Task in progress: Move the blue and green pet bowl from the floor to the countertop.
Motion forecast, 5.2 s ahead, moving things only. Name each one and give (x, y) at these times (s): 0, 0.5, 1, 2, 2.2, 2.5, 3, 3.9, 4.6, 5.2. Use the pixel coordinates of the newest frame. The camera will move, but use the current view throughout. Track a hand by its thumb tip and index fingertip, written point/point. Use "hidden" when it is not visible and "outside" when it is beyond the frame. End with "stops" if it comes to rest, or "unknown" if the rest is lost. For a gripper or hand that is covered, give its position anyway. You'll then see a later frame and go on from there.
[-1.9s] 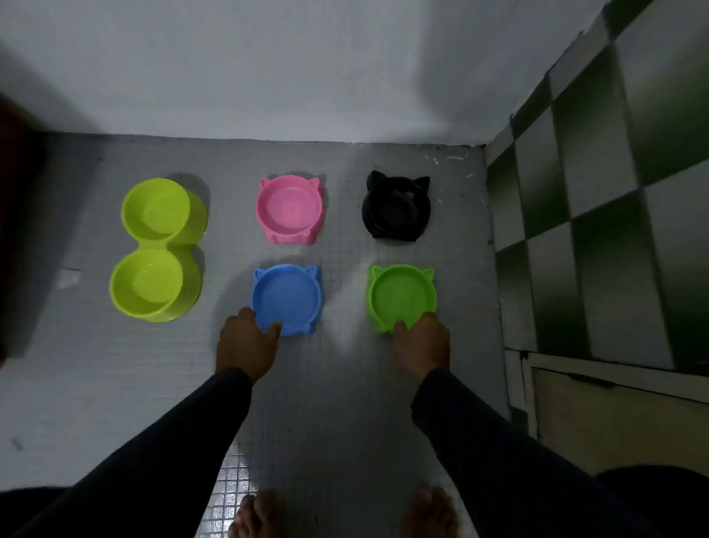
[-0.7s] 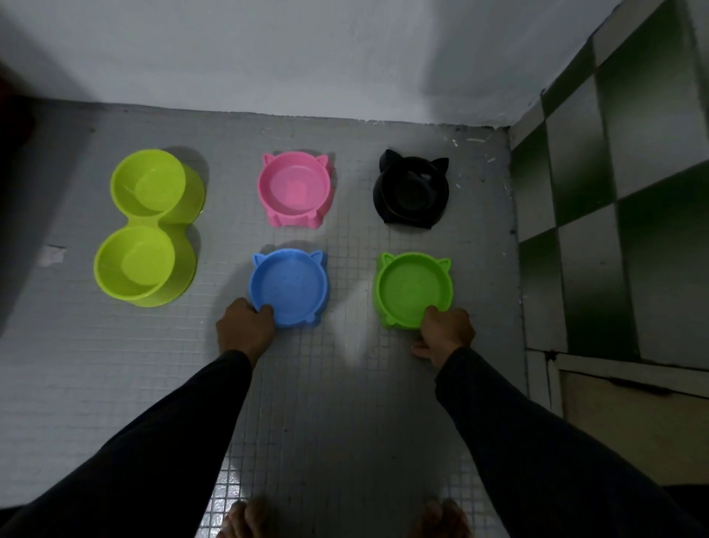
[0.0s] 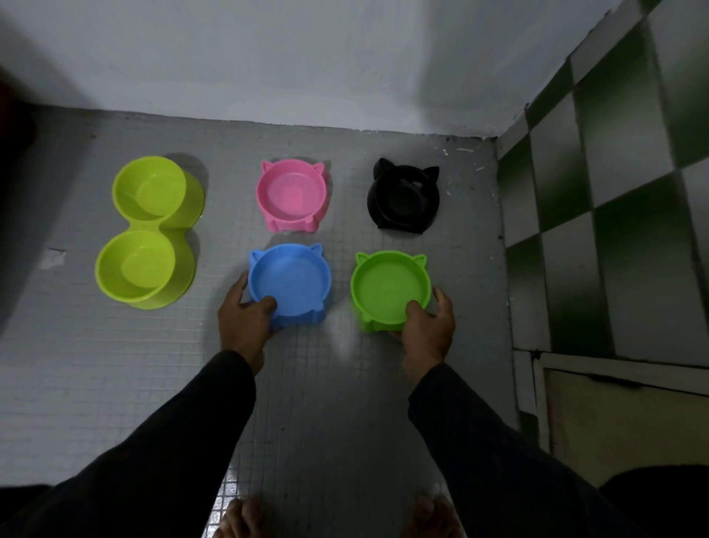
blue cat-shaped pet bowl: (290, 283) (294, 283) (265, 228) hidden hidden hidden hidden hidden hidden hidden
green cat-shaped pet bowl: (391, 289) (390, 283) (461, 237) hidden hidden hidden hidden hidden hidden hidden
left hand: (277, 304)/(259, 271) (277, 303)/(265, 263) (217, 270)/(198, 183) unknown
right hand: (407, 303)/(432, 286) (410, 300)/(428, 274) (521, 278)/(553, 223) unknown

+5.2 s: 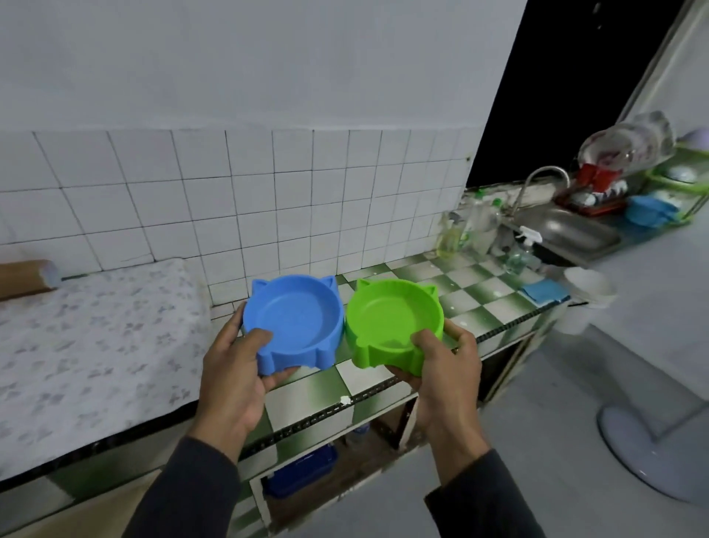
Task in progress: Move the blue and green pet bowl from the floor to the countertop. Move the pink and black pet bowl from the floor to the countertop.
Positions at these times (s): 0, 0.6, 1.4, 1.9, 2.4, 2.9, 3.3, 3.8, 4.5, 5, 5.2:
blue cat-shaped pet bowl: (294, 319) (339, 288) (342, 287) (346, 305) (347, 324) (343, 336) stops
green cat-shaped pet bowl: (394, 321) (421, 256) (420, 240) (419, 247) (409, 265) (401, 274) (399, 274) (399, 279) (405, 277) stops
left hand: (271, 332)/(257, 298) (334, 281)/(323, 259) (350, 274)/(337, 260) (359, 285)/(343, 280) (354, 302)/(342, 297) (349, 314)/(335, 313) (344, 317)/(336, 311) (342, 325)/(338, 321) (357, 312)/(344, 313) (352, 293)/(336, 293) (335, 291)/(314, 288)
right hand: (415, 334)/(436, 318) (431, 286)/(445, 276) (424, 272)/(431, 259) (422, 276)/(422, 262) (415, 290)/(413, 278) (405, 299)/(406, 286) (404, 293)/(402, 288) (406, 300)/(406, 299) (407, 293)/(403, 287) (390, 277)/(380, 272) (371, 270)/(365, 266)

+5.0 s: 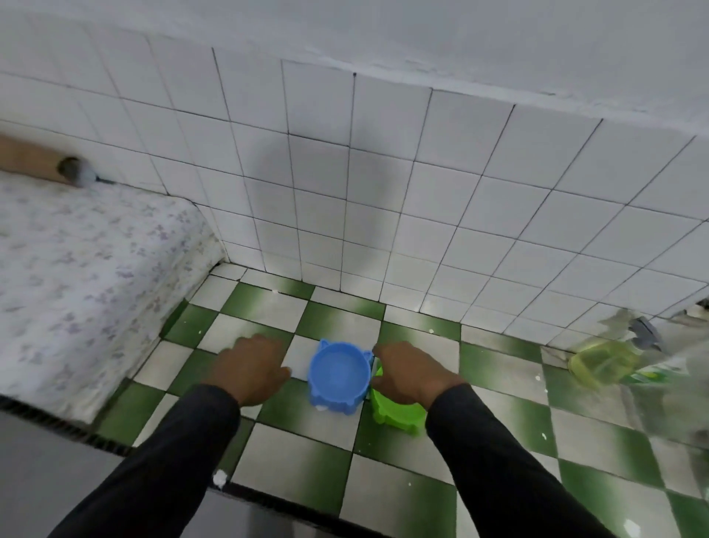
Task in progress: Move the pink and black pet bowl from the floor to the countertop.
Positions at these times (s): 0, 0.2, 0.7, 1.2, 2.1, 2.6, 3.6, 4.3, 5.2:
left hand: (291, 363)/(283, 345) (246, 352)/(240, 325) (2, 353)/outside outside outside outside outside outside outside
right hand: (374, 377)/(375, 355) (334, 352)/(341, 335) (123, 322)/(140, 290) outside outside outside outside outside outside

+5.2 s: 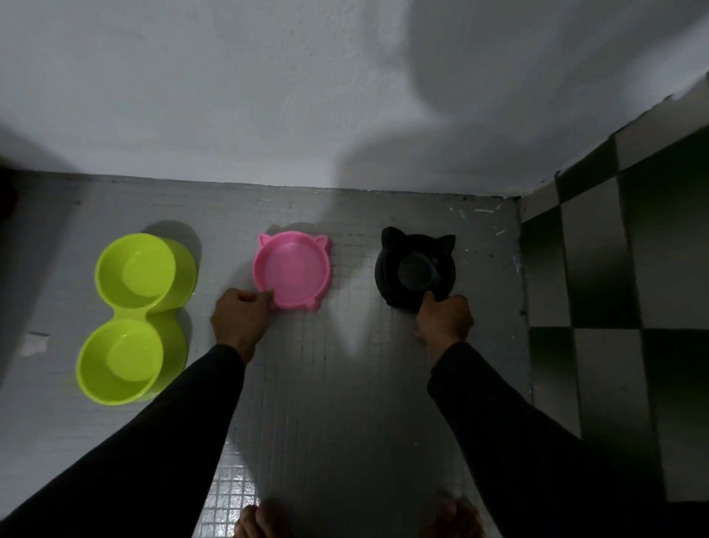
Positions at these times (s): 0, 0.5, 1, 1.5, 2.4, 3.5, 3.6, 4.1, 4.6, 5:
pink cat-shaped pet bowl: (291, 270) (292, 270) (292, 269) (298, 268) (286, 229) hidden hidden hidden hidden hidden
black cat-shaped pet bowl: (414, 270) (413, 272) (417, 274) (402, 272) (423, 223) hidden hidden hidden hidden hidden
left hand: (272, 284)/(265, 301) (273, 285)/(262, 301) (272, 282)/(267, 294) (280, 286)/(263, 262) (261, 260)/(232, 215) unknown
right hand: (423, 292)/(437, 306) (424, 293)/(442, 305) (434, 288)/(458, 296) (416, 289)/(447, 267) (453, 253)/(498, 213) unknown

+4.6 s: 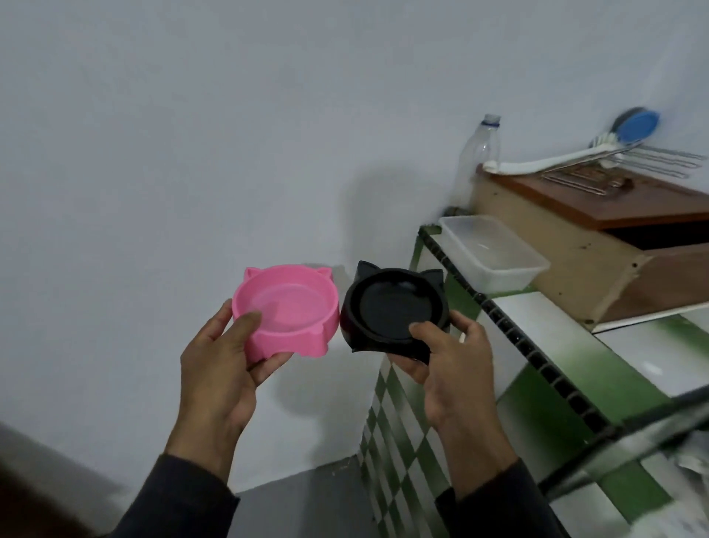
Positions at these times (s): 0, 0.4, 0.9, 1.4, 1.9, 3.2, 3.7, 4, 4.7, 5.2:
pink cat-shaped pet bowl: (286, 308) (335, 342) (532, 499) hidden hidden hidden hidden hidden hidden hidden
black cat-shaped pet bowl: (395, 311) (466, 362) outside hidden hidden hidden hidden hidden hidden hidden
left hand: (261, 316)/(246, 295) (307, 343)/(295, 312) (479, 481)/(465, 416) unknown
right hand: (409, 324)/(438, 305) (480, 409)/(532, 392) outside unknown

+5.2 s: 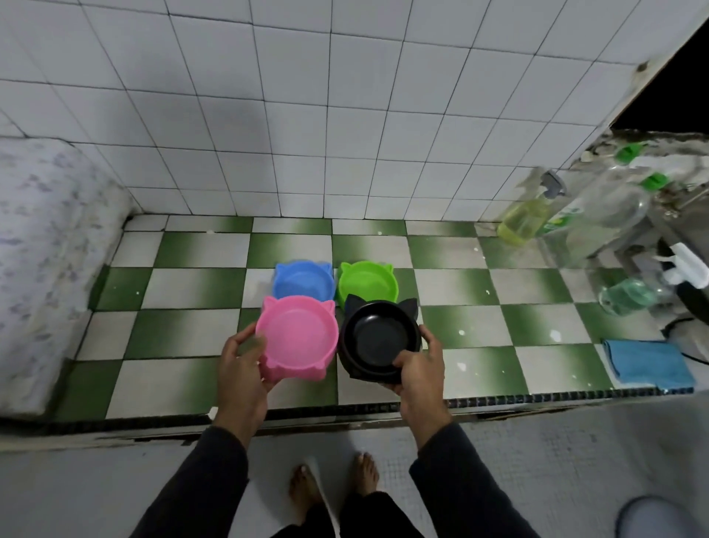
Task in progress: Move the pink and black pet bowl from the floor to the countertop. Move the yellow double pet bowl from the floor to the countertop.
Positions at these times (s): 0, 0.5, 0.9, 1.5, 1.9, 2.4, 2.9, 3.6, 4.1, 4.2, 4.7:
pink cat-shaped pet bowl: (297, 336) (304, 355) (305, 356) (305, 355) (304, 355) (307, 355) (307, 355) (307, 355) hidden hidden hidden
black cat-shaped pet bowl: (379, 338) (375, 357) (372, 359) (372, 361) (372, 360) (366, 359) (366, 359) (366, 359) hidden hidden hidden
left hand: (266, 337)/(260, 326) (276, 356)/(272, 348) (278, 359)/(269, 350) (276, 362)/(277, 357) (274, 366)/(275, 353) (286, 359)/(278, 353) (293, 338)/(282, 329) (53, 368)/(19, 340) outside outside unknown
right hand: (395, 365)/(415, 326) (392, 375)/(407, 336) (391, 361)/(405, 334) (401, 356)/(406, 353) (408, 368)/(401, 360) (400, 359)/(407, 337) (380, 325)/(383, 309) (202, 297)/(200, 268) outside outside outside

